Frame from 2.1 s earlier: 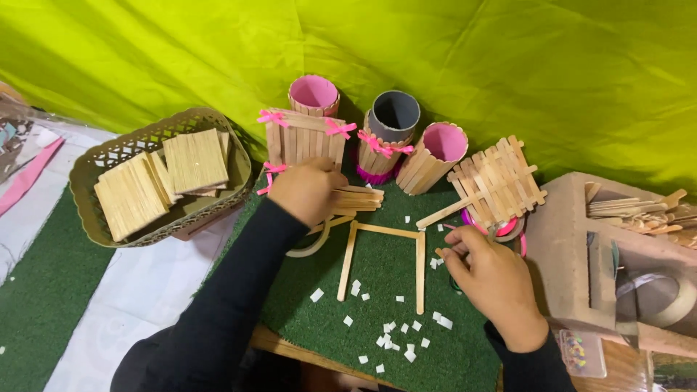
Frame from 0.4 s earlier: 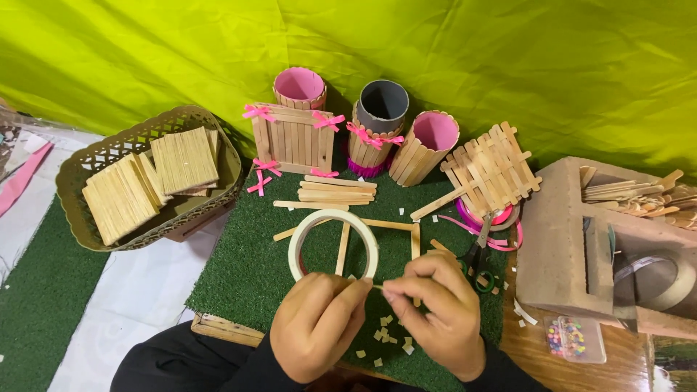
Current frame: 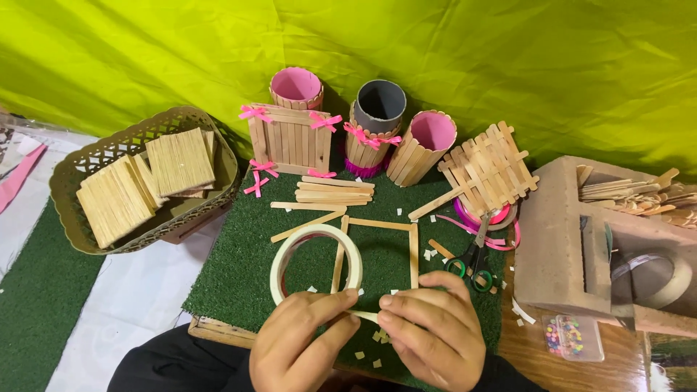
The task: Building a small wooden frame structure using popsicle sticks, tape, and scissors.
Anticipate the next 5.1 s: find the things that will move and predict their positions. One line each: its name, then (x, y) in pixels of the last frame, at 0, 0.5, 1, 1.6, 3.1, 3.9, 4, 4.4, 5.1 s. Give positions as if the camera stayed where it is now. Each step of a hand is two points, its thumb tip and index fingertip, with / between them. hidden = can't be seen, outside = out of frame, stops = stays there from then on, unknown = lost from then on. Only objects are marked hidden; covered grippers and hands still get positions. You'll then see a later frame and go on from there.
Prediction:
white tape roll: (317, 269) (250, 132) (274, 138) (273, 139) (160, 130) (204, 122) (195, 122) (184, 121) (303, 174)
scissors with black and green handles: (475, 258) (475, 258) (463, 247) (461, 250) (357, 248) (363, 262) (328, 261) (362, 243) (334, 193)
single wooden popsicle stick: (308, 225) (308, 225) (308, 225) (308, 225) (347, 263) (345, 270) (322, 268) (366, 263) (360, 265)
left hand: (360, 333)/(351, 318) (246, 143)/(243, 142) (274, 138)/(272, 124) (282, 139)/(267, 111) (139, 113)/(105, 108) (193, 107)/(157, 94) (185, 105)/(149, 95) (181, 105)/(140, 95) (324, 177)/(305, 141)
right hand: (383, 324)/(381, 316) (471, 268)/(473, 257) (465, 269)/(490, 238) (482, 285)/(493, 244) (396, 267)/(382, 243) (374, 287)/(385, 255) (356, 281)/(350, 257) (387, 268)/(390, 238) (358, 234)/(369, 169)

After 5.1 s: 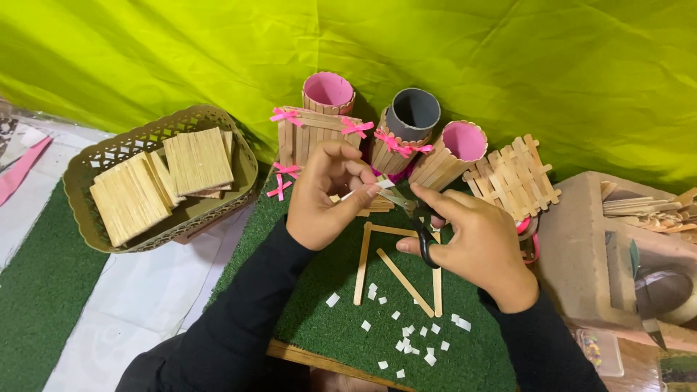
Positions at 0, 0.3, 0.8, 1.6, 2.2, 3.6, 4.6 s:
white tape roll: (357, 189) (361, 193) (363, 193) (327, 179) (346, 165) (351, 161) (295, 149)
scissors with black and green handles: (415, 216) (415, 214) (412, 214) (439, 202) (414, 219) (405, 193) (491, 217)
left hand: (372, 192)/(357, 156) (376, 198)/(364, 161) (380, 192)/(365, 168) (348, 162)/(338, 145) (374, 194)/(382, 190) (366, 183)/(379, 186) (295, 146)/(313, 118)
right hand: (401, 250)/(413, 186) (396, 246)/(410, 187) (393, 245)/(409, 193) (420, 217)/(440, 189) (443, 232)/(422, 185) (389, 193)/(395, 174) (458, 230)/(474, 212)

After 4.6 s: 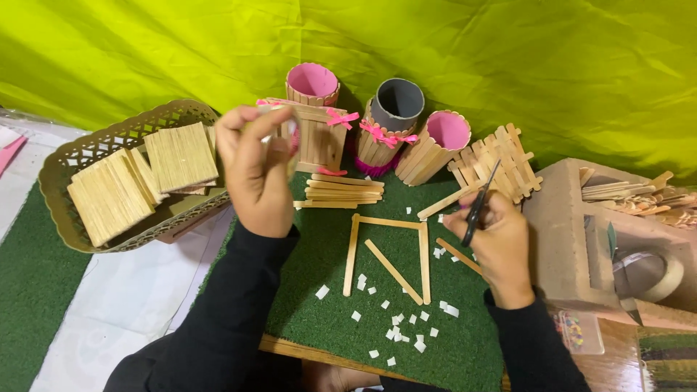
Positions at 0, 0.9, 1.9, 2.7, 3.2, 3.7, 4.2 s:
white tape roll: (279, 139) (274, 142) (279, 146) (275, 149) (304, 160) (310, 168) (318, 173)
scissors with black and green handles: (478, 207) (452, 213) (438, 208) (439, 207) (399, 195) (383, 181) (377, 184)
left hand: (280, 137)/(297, 108) (277, 136)/(278, 111) (283, 138)/(275, 110) (281, 145)/(277, 119) (302, 156)/(279, 120) (319, 161)/(288, 124) (329, 165)/(302, 128)
right hand: (446, 220)/(461, 202) (431, 227)/(444, 211) (428, 227)/(437, 210) (426, 230)/(444, 209) (380, 221)/(398, 174) (370, 203)/(377, 159) (367, 204)/(371, 166)

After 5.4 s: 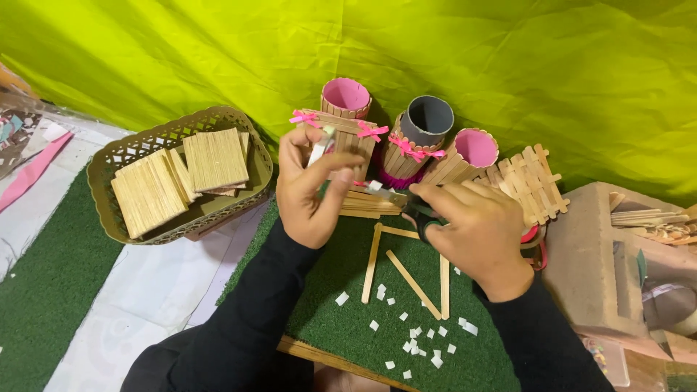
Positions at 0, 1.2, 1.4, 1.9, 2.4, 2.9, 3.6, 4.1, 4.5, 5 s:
white tape roll: (321, 152) (331, 156) (339, 159) (347, 168) (304, 149) (306, 149) (304, 148) (307, 152) (316, 162) (359, 187)
scissors with black and green handles: (414, 208) (418, 201) (432, 183) (417, 177) (409, 202) (396, 208) (392, 203) (384, 205) (394, 203) (395, 208)
left hand: (349, 168)/(364, 164) (356, 181)/(367, 175) (355, 190)/(377, 169) (357, 201)/(395, 167) (313, 168)/(331, 118) (315, 169)/(334, 116) (314, 170)/(331, 116) (319, 175)/(329, 118) (312, 174)/(326, 128) (344, 200)/(344, 151)
right hand: (421, 208)/(417, 188) (399, 217)/(417, 181) (392, 187)/(416, 155) (392, 178)/(408, 157) (391, 221)/(396, 196) (383, 226)/(396, 203) (379, 226)/(395, 205) (396, 223)/(400, 202) (399, 230)/(407, 201) (364, 218)/(387, 189)

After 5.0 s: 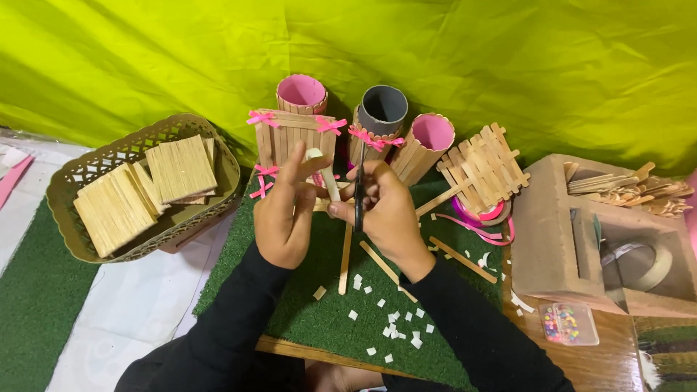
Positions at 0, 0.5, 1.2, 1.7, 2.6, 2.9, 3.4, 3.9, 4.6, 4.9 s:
white tape roll: (323, 177) (320, 204) (274, 219) (270, 224) stops
scissors with black and green handles: (359, 194) (384, 208) (471, 223) (501, 261) (486, 219) (479, 250) (437, 228) stops
left hand: (304, 190)/(297, 141) (267, 171)/(258, 124) (302, 235)/(301, 219) (352, 229)/(346, 214) (393, 224)/(397, 212) (348, 230)/(339, 216) (350, 236)/(345, 219) (336, 229)/(342, 212) stops
right hand: (330, 206)/(351, 177) (336, 239)/(358, 199) (443, 257)/(473, 208) (477, 284)/(499, 266) (466, 252)/(478, 223) (477, 283)/(490, 264) (369, 227)/(368, 221) (364, 226)/(360, 219) stops

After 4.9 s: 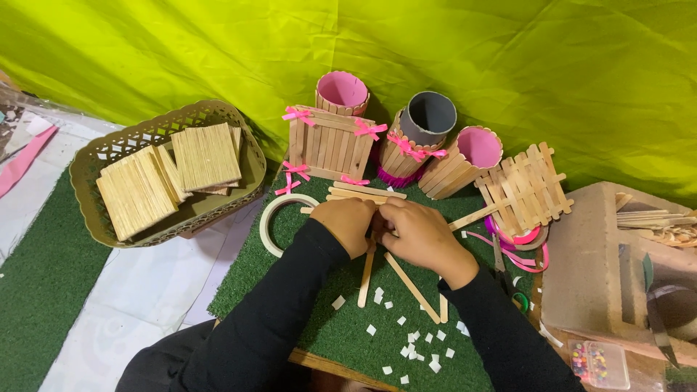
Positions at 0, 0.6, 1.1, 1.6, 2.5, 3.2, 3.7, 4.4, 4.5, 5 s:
left hand: (361, 238)/(367, 215) (362, 240)/(366, 215) (359, 239)/(367, 216) (357, 238)/(365, 215) (361, 235)/(354, 205) stops
right hand: (388, 237)/(387, 228) (388, 236)/(389, 230) (389, 236)/(389, 230) (385, 228)/(391, 228) (373, 224)/(377, 224) (383, 225)/(380, 219) (375, 229)/(383, 229) (379, 231)/(382, 227) (381, 231)/(382, 228) (387, 225)/(389, 223)

